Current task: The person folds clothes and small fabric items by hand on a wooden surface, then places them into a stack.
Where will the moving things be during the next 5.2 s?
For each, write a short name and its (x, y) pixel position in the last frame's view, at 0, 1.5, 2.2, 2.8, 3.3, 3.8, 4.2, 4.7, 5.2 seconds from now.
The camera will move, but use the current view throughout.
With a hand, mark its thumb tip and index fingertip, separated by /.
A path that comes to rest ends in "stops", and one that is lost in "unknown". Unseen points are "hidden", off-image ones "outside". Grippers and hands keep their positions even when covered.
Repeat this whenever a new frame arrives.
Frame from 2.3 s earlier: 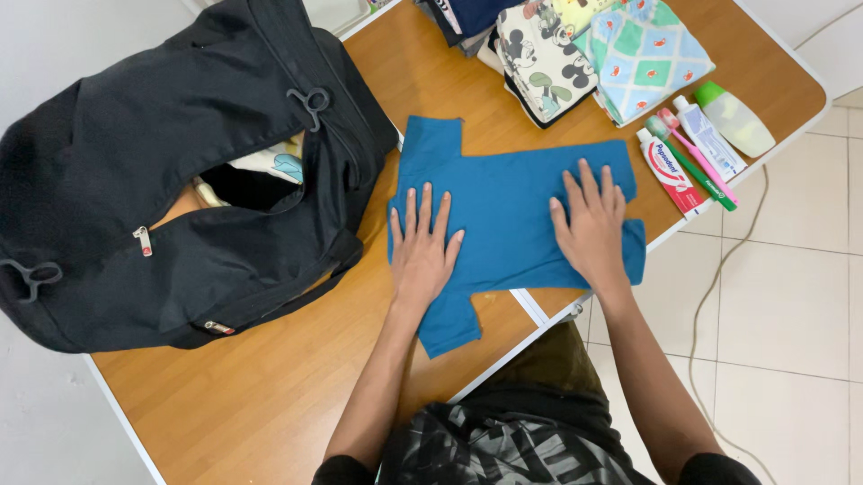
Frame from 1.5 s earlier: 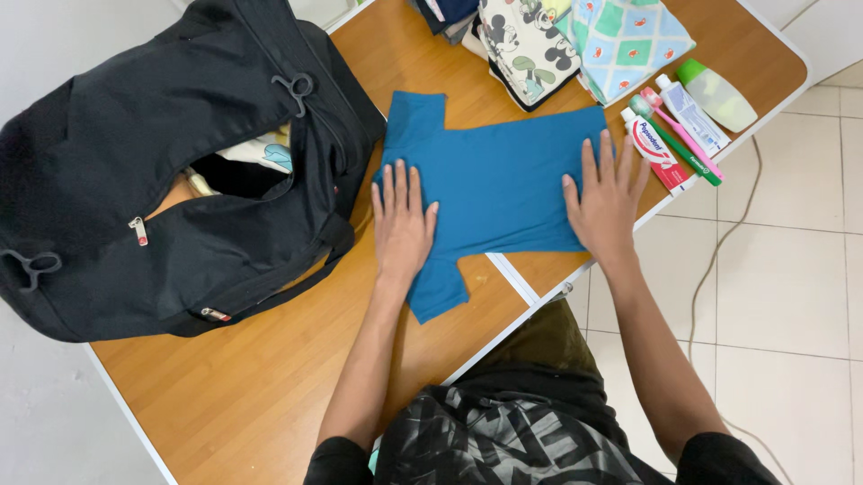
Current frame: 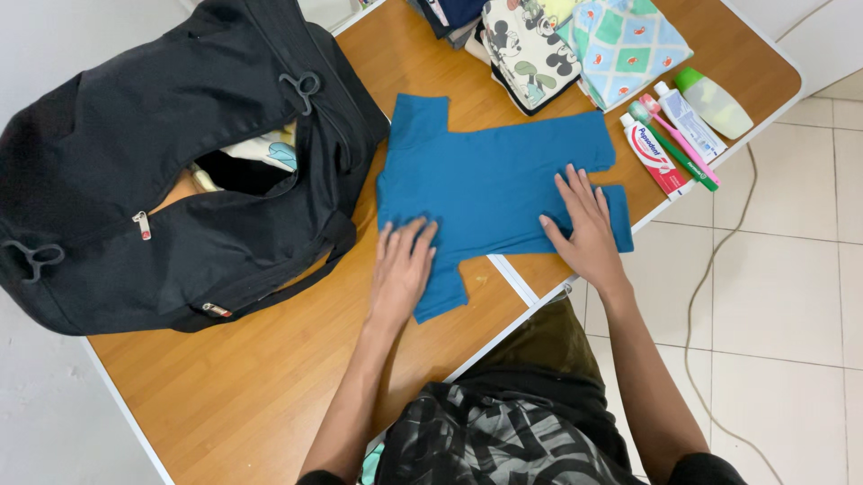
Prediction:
blue baby onesie: (496, 193) (504, 213) (498, 201) (487, 191) (505, 186) (498, 196) stops
left hand: (432, 249)/(432, 224) (448, 263)/(443, 256) (426, 196)/(434, 182) (438, 181)/(432, 177) (503, 206)/(500, 182) (505, 216)/(500, 176) (508, 214)/(500, 175) (505, 220)/(501, 181) (482, 242)/(478, 200)
right hand: (542, 219)/(556, 178) (632, 238)/(620, 227) (596, 162)/(597, 157) (592, 173)/(573, 164) (541, 186)/(533, 170) (524, 198)/(541, 162) (555, 186)/(583, 149) (518, 197)/(524, 163) (518, 199)/(523, 165)

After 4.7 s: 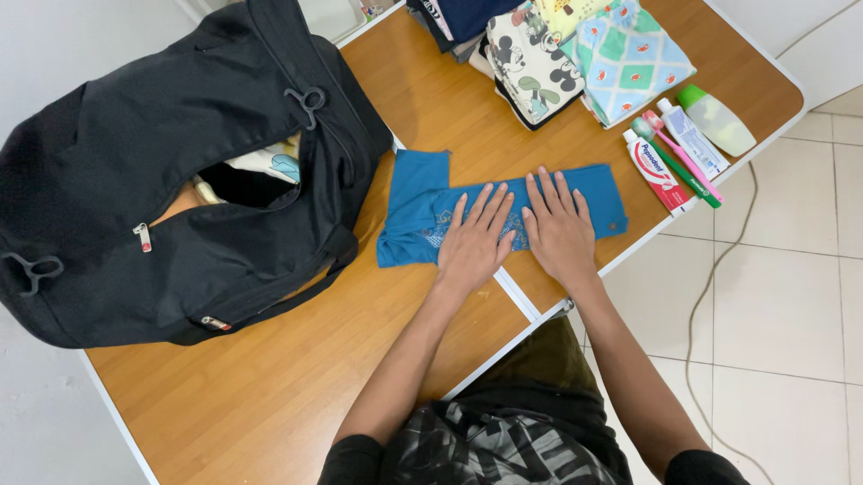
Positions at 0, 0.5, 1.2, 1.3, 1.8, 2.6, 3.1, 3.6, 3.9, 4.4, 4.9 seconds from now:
blue baby onesie: (518, 213) (518, 213) (518, 213) (518, 213) (518, 213) (518, 213) (518, 213) (518, 213) (518, 213) (521, 237) (529, 231)
left hand: (513, 234)/(509, 196) (491, 256)/(487, 214) (504, 242)/(497, 219) (511, 236)/(504, 206) (512, 238)/(500, 198) (511, 238)/(501, 198) (527, 254)/(519, 215) (451, 214)/(448, 184) (447, 221)/(442, 185) (442, 256)/(435, 229) (443, 224)/(439, 211)
right hand: (526, 212)/(531, 178) (527, 214)/(531, 180) (529, 215)/(532, 180) (529, 215)/(533, 180) (538, 217)/(550, 180) (531, 209)/(540, 174) (548, 219)/(558, 183) (473, 220)/(469, 185) (459, 218)/(457, 183) (458, 218)/(458, 183) (467, 245)/(460, 195)

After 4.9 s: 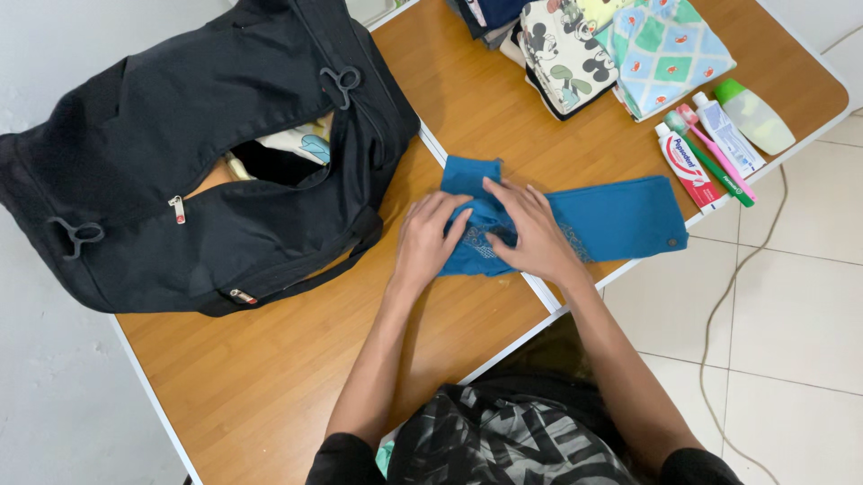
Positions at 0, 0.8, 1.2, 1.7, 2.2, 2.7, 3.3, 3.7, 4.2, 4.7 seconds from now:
left hand: (469, 214)/(466, 200) (445, 182)/(450, 171) (446, 187)/(451, 156) (483, 220)/(472, 187) (461, 245)/(451, 205) (461, 233)/(436, 201) (542, 242)/(538, 200) (543, 243)/(540, 201) (541, 241)/(539, 201) (522, 256)/(527, 214)
right hand: (492, 236)/(488, 185) (499, 178)/(494, 170) (488, 188)/(491, 163) (491, 211)/(491, 179) (488, 213)/(491, 176) (487, 202)/(480, 177) (551, 224)/(549, 190) (579, 214)/(599, 171) (600, 199)/(615, 162) (548, 211)/(555, 175)

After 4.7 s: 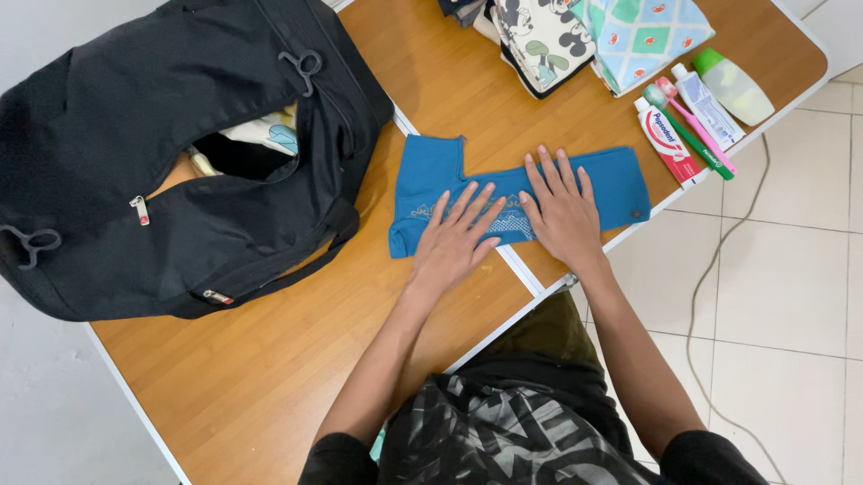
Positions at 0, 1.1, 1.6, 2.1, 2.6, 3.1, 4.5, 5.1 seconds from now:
blue baby onesie: (512, 205) (493, 212) (498, 214) (541, 199) (538, 205) (510, 209) stops
left hand: (498, 242)/(501, 199) (441, 166)/(438, 143) (427, 161)/(434, 142) (427, 198)/(434, 175) (434, 230)/(436, 211) (498, 225)/(484, 181) (478, 224)/(462, 178) (446, 208)/(433, 172)
right hand: (523, 195)/(529, 158) (487, 181)/(488, 148) (472, 165)/(476, 147) (475, 186)/(471, 167) (479, 227)/(475, 211) (506, 219)/(501, 191) (555, 187)/(571, 150) (490, 204)/(497, 164)

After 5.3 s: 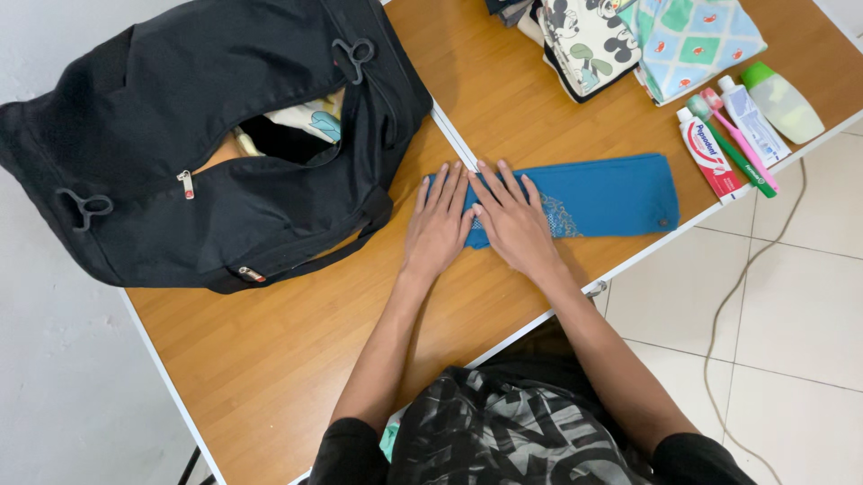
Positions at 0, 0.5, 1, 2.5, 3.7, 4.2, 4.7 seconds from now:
blue baby onesie: (556, 202) (556, 202) (556, 202) (556, 202) (597, 205) (606, 197) (523, 209)
left hand: (473, 210)/(464, 170) (453, 217)/(436, 178) (468, 222)/(459, 187) (523, 225)/(508, 179) (576, 229)/(570, 185) (582, 232)/(587, 186) (499, 186)/(502, 168)
right hand: (477, 208)/(474, 174) (475, 204)/(472, 168) (507, 186)/(507, 153) (528, 204)/(533, 164) (645, 192)/(665, 194) (643, 181)/(666, 153) (530, 198)/(544, 174)

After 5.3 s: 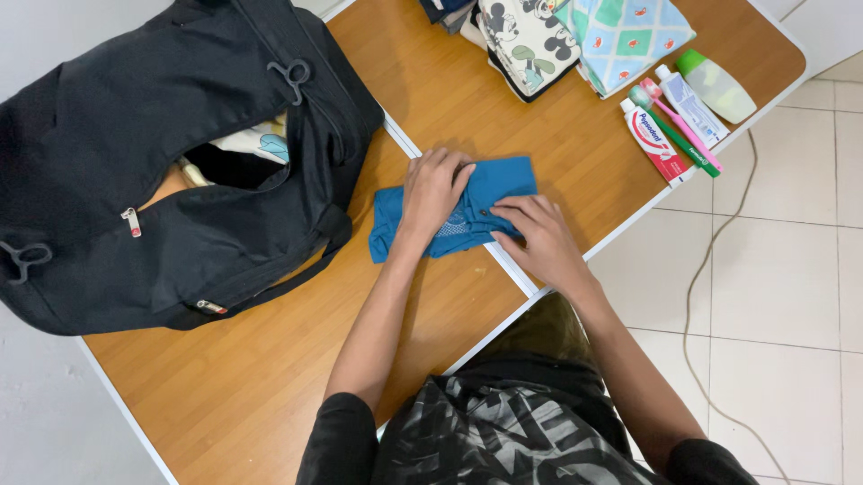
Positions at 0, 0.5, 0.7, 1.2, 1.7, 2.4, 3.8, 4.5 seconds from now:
blue baby onesie: (469, 206) (466, 206) (467, 206) (463, 207) (484, 209) (490, 202) stops
left hand: (472, 168)/(466, 165) (467, 171)/(459, 169) (464, 178)/(457, 172) (455, 177)/(450, 172) (474, 190)/(473, 167) (476, 214)/(468, 169) (483, 217)/(471, 178) (477, 214)/(461, 173)
right hand: (493, 236)/(493, 212) (502, 229)/(504, 222) (497, 244)/(499, 226) (492, 243)/(491, 223) (501, 197)/(496, 176) (509, 200)/(512, 161) (492, 209)/(488, 171) (517, 209)/(527, 170)

